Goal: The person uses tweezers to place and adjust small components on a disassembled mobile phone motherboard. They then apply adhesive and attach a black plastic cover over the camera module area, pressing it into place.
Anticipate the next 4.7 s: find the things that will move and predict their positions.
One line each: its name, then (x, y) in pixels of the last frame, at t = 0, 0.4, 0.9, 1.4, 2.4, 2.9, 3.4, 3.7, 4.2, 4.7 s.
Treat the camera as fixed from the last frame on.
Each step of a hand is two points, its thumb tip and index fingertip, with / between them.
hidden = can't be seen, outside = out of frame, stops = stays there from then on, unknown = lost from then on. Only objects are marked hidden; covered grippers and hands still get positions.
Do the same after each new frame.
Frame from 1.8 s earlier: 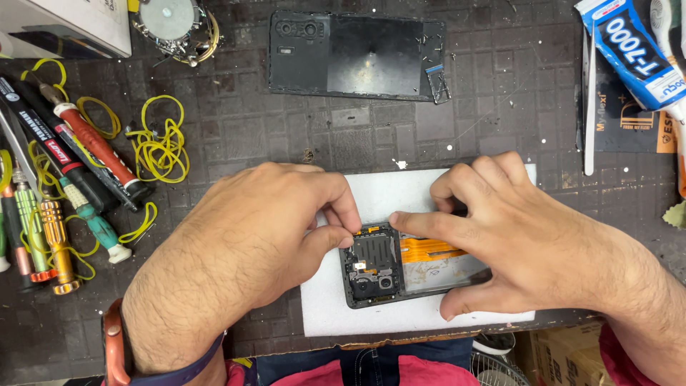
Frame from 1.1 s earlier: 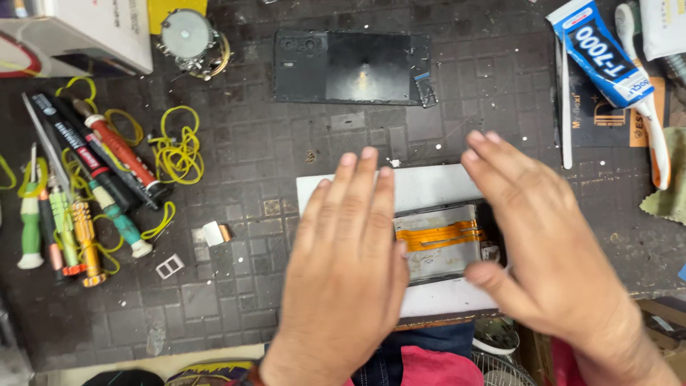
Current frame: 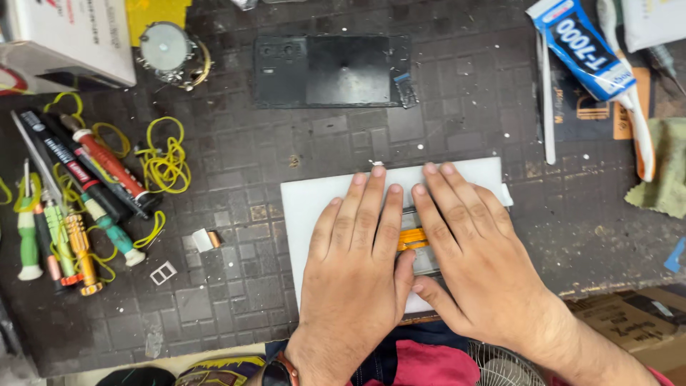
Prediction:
disassembled phone with orange flex cable: (415, 242) (414, 247) (410, 245) (409, 242) (408, 239) (409, 249) (411, 248) (412, 248) (431, 282) (410, 268)
white foam pad: (406, 198) (406, 198) (406, 198) (406, 198) (406, 198) (395, 205) (392, 208) (392, 210) (391, 229) (391, 229)
left hand: (410, 257)/(392, 188) (423, 263)/(395, 191) (420, 259)/(395, 187) (416, 268)/(377, 193) (412, 293)/(367, 207) (382, 297)/(382, 269) (389, 291)/(386, 263) (394, 307)/(388, 270) (393, 325)/(397, 303) (391, 302)/(382, 279)
right hand: (411, 282)/(422, 192) (424, 271)/(423, 198) (414, 276)/(413, 195) (478, 259)/(523, 209) (430, 278)/(426, 227) (428, 298)/(440, 252) (422, 293)/(443, 267) (428, 280)/(443, 270) (454, 309)/(468, 292) (428, 280)/(428, 267)

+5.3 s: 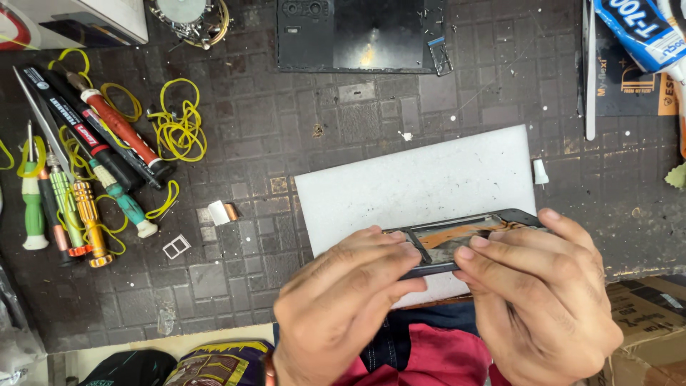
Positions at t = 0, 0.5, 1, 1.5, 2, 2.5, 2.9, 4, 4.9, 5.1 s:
disassembled phone with orange flex cable: (442, 246) (445, 233) (429, 231) (435, 238) (447, 241) (467, 246) (465, 308) (514, 275) (437, 250) (435, 245)
left hand: (416, 276)/(404, 247) (367, 265)/(367, 249) (370, 256)/(360, 249) (372, 258)/(363, 252) (370, 259)/(360, 251) (376, 270)/(351, 235) (439, 371)/(437, 360) (528, 354)/(526, 361) (459, 286)/(461, 266) (455, 279)/(457, 265)
right hand: (461, 256)/(467, 248) (395, 272)/(403, 259) (400, 262)/(409, 246) (482, 244)/(504, 234) (545, 219)/(559, 221) (571, 227)/(576, 225) (512, 282)/(554, 256) (523, 350)/(555, 345) (495, 258)/(519, 255) (498, 251)/(521, 252)

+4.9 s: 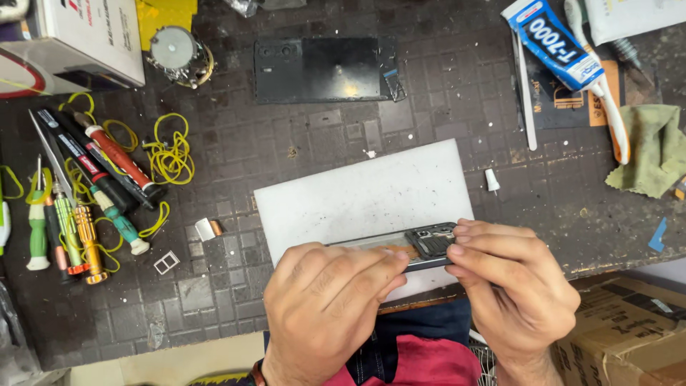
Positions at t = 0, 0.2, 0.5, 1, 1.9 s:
disassembled phone with orange flex cable: (388, 246) (387, 242) (376, 253) (376, 251) (464, 266)
left hand: (406, 275)/(401, 253) (405, 270)/(401, 255) (360, 273)/(332, 252) (327, 273)/(310, 267) (347, 275)/(333, 271)
right hand: (444, 252)/(460, 246) (446, 246)/(461, 243) (447, 245)/(464, 238) (445, 243)/(460, 235) (524, 218)/(517, 224)

